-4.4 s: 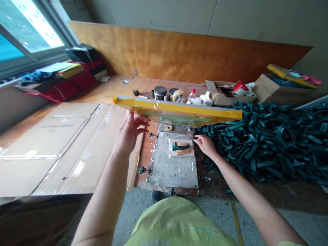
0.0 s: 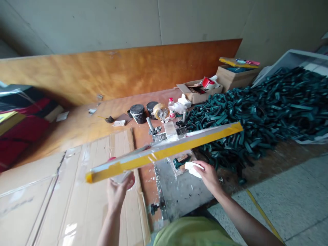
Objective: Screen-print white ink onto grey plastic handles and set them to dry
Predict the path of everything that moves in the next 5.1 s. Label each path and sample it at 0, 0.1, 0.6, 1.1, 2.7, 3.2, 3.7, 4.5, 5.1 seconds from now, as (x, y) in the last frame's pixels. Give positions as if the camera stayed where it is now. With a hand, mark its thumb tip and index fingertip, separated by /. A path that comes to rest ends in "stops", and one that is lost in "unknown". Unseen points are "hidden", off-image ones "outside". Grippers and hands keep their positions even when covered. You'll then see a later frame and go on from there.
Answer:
screen-printing frame with yellow tape: (164, 152) (164, 152) (164, 152) (164, 152) (164, 152) (164, 152) (164, 152) (170, 141) (193, 173)
white wiping tissue: (194, 169) (192, 169) (194, 187) (197, 187) (176, 168) (191, 177) (191, 171) (195, 156) (199, 182)
clear plastic bottle with red cap: hidden (129, 182) (164, 208) (168, 207) hidden hidden (143, 138) stops
right hand: (194, 167)/(191, 163) (192, 167)/(189, 163) (195, 181)/(189, 176) (198, 180)/(190, 176) (179, 168)/(170, 164) (193, 172)/(188, 170) (191, 171)/(191, 169) (196, 156)/(195, 155) (197, 178)/(196, 180)

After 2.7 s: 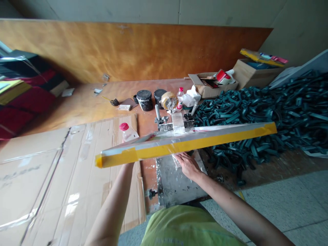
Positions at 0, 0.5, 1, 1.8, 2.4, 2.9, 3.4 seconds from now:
screen-printing frame with yellow tape: (182, 142) (182, 142) (182, 142) (186, 135) (212, 173) (195, 182) (188, 179)
white wiping tissue: (177, 160) (193, 171) (194, 165) (200, 152) (199, 177) hidden hidden
small wooden squeegee: (178, 122) (178, 122) (178, 122) (178, 122) (178, 122) (178, 122) (177, 133)
right hand: (180, 161)/(173, 156) (196, 167)/(190, 164) (193, 166)/(194, 164) (200, 151)/(199, 150) (199, 173)/(197, 174) (202, 132)/(199, 127) (181, 137)/(182, 132)

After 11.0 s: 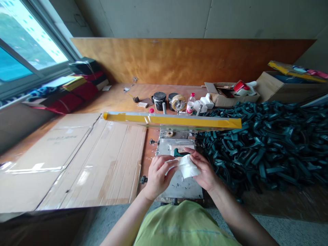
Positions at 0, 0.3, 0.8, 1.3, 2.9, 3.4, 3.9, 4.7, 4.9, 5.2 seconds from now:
screen-printing frame with yellow tape: (173, 123) (173, 123) (173, 123) (173, 123) (170, 155) (172, 153) (172, 154) (168, 160) (167, 159) (164, 159)
white wiping tissue: (188, 167) (184, 167) (178, 161) (184, 169) hidden hidden (205, 144) (199, 144) (202, 142) (206, 139)
left hand: (176, 169)/(177, 163) (170, 157)/(171, 161) (170, 155)/(168, 159) (179, 166)/(175, 169) (119, 187)/(137, 173) (117, 188)/(138, 172) (118, 190)/(139, 174) (120, 190)/(138, 175) (120, 191)/(138, 175) (121, 192)/(138, 176)
right hand: (191, 156)/(186, 150) (191, 159)/(184, 152) (185, 159)/(185, 160) (186, 154)/(187, 156) unknown

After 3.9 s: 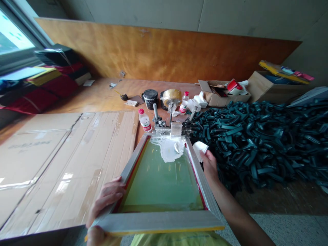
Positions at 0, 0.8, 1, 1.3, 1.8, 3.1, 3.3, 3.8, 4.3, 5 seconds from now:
screen-printing frame with yellow tape: (163, 178) (159, 185) (157, 186) (153, 186) (143, 186) (142, 181) (142, 182) (141, 186) (141, 187) (142, 183)
white wiping tissue: (200, 150) (194, 151) (197, 149) (202, 146) (174, 147) (169, 151) (167, 147) (167, 146) (170, 142) (170, 151)
right hand: (200, 150)/(198, 148) (195, 157)/(194, 150) (194, 161)/(193, 155) (202, 144)/(205, 141) (171, 150)/(169, 149) (170, 150)/(166, 152) (170, 149)/(167, 151) (170, 149)/(166, 151) (167, 149)/(165, 141) (171, 152)/(170, 152)

